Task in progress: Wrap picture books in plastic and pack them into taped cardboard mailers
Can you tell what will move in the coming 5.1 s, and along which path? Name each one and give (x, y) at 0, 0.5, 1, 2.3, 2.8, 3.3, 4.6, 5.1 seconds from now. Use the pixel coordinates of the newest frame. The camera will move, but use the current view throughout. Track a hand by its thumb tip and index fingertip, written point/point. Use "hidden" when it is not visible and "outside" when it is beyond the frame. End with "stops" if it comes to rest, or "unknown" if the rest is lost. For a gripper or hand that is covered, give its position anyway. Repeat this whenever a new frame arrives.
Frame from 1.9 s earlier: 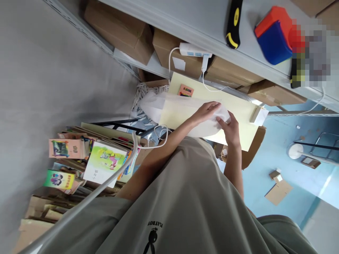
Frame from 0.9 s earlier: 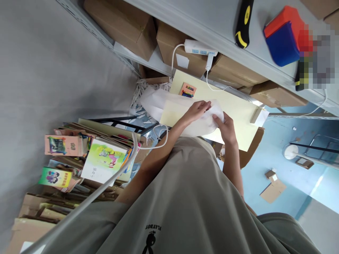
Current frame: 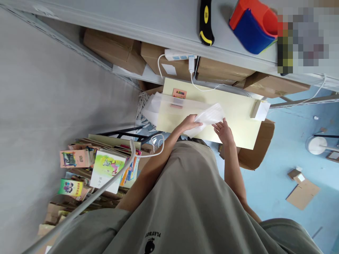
long translucent white wrapping sheet: (185, 110) (186, 110) (192, 112) (209, 119) (210, 118) (208, 116) (183, 116) (182, 117)
left hand: (202, 124)/(201, 122) (209, 119)/(203, 123) (210, 117)/(205, 123) (186, 113)/(187, 109) (186, 100)/(186, 101) (188, 99)/(188, 99) unknown
right hand: (223, 116)/(219, 122) (217, 119)/(216, 122) (209, 120)/(208, 121) (250, 126)/(248, 129) (237, 122)/(244, 116) (233, 127)/(230, 126) (177, 121)/(179, 117) (177, 118)/(180, 113)

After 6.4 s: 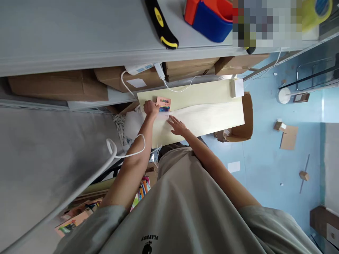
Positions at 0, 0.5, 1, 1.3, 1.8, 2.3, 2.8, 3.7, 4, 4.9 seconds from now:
long translucent white wrapping sheet: (185, 121) (206, 115) (206, 115) (206, 115) (208, 113) (204, 113) (203, 113) (191, 119) (190, 120) (180, 121)
small orange picture book: (183, 106) (199, 107) (231, 114) (230, 115) (232, 115) (231, 113) (233, 114) (221, 115) (222, 115) (213, 111)
right hand: (172, 131)/(167, 121) (201, 111)/(197, 106) (236, 115)/(234, 117) (235, 117)/(234, 118) (240, 114)/(239, 115) (234, 116)/(232, 117) (235, 114)/(236, 115) (224, 117)/(225, 115) (226, 116)/(227, 114) (218, 110)/(217, 110)

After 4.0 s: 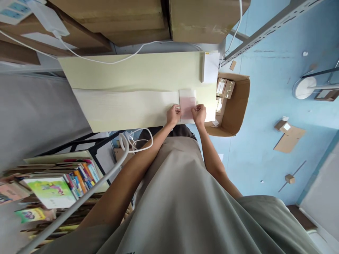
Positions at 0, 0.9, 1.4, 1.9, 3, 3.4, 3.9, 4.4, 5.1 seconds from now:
long translucent white wrapping sheet: (135, 109) (123, 108) (110, 113) (110, 113) (125, 107) stops
small orange picture book: (188, 108) (175, 100) stops
black and yellow utility knife: outside outside outside outside (166, 94) (166, 92) (167, 113) (168, 121) outside
left hand: (180, 112)/(182, 106) (167, 105)/(170, 99) (140, 58)/(145, 58) (118, 32)/(125, 33) (160, 87)/(162, 90) (161, 85)/(161, 89) (162, 85)/(160, 89) unknown
right hand: (193, 109)/(194, 107) (182, 101)/(183, 99) (142, 12)/outside (144, 16)/(150, 6) (167, 102)/(166, 89) (166, 100)/(166, 88) (168, 121)/(166, 110) (168, 127)/(169, 114) outside

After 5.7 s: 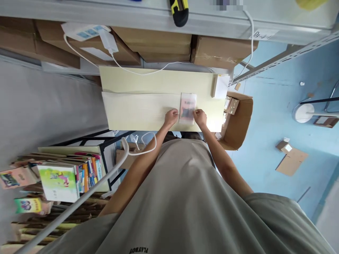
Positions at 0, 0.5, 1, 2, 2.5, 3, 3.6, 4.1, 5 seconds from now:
small orange picture book: (188, 109) (196, 108) (201, 113) (166, 108) (122, 102) (115, 86) stops
left hand: (177, 114)/(180, 113) (184, 112)/(185, 112) (187, 109)/(188, 109) (156, 109)/(155, 110) (113, 105)/(115, 102) (113, 98)/(113, 90) (96, 126)/(99, 122) (78, 164)/(84, 159) (61, 244)/(54, 253)
right hand: (193, 111)/(195, 111) (198, 108)/(201, 112) (207, 113)/(204, 110) unknown

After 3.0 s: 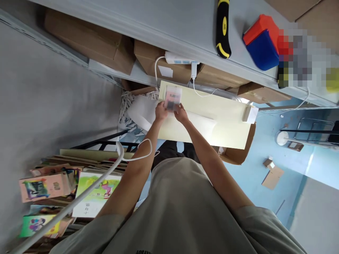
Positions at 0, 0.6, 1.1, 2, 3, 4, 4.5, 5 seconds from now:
narrow brown cardboard mailer box: hidden hidden outside outside hidden (240, 137) (243, 128) (238, 131)
left hand: (167, 109)/(168, 102) (170, 135)/(172, 131) (157, 169)/(158, 165) outside unknown
right hand: (175, 112)/(175, 105) (176, 135)/(174, 134) (154, 175)/(152, 167) outside outside (244, 142)/(239, 143) (253, 130)/(248, 131) (245, 133)/(241, 125)

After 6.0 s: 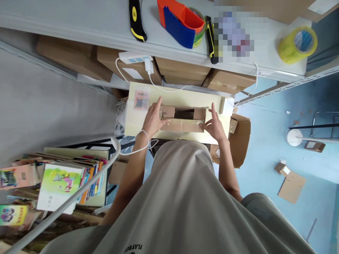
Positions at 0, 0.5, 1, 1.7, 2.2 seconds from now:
orange and blue tape dispenser: (181, 23) (181, 23) (181, 23) (178, 17) (181, 99)
left hand: (172, 118)/(165, 101) (168, 112)/(161, 105) (168, 113)/(160, 105) (168, 69)/(174, 69) (174, 116)/(172, 115)
right hand: (200, 122)/(208, 104) (201, 115)/(206, 109) (201, 115)/(204, 110) (170, 19)/(175, 20) (177, 114)/(182, 110)

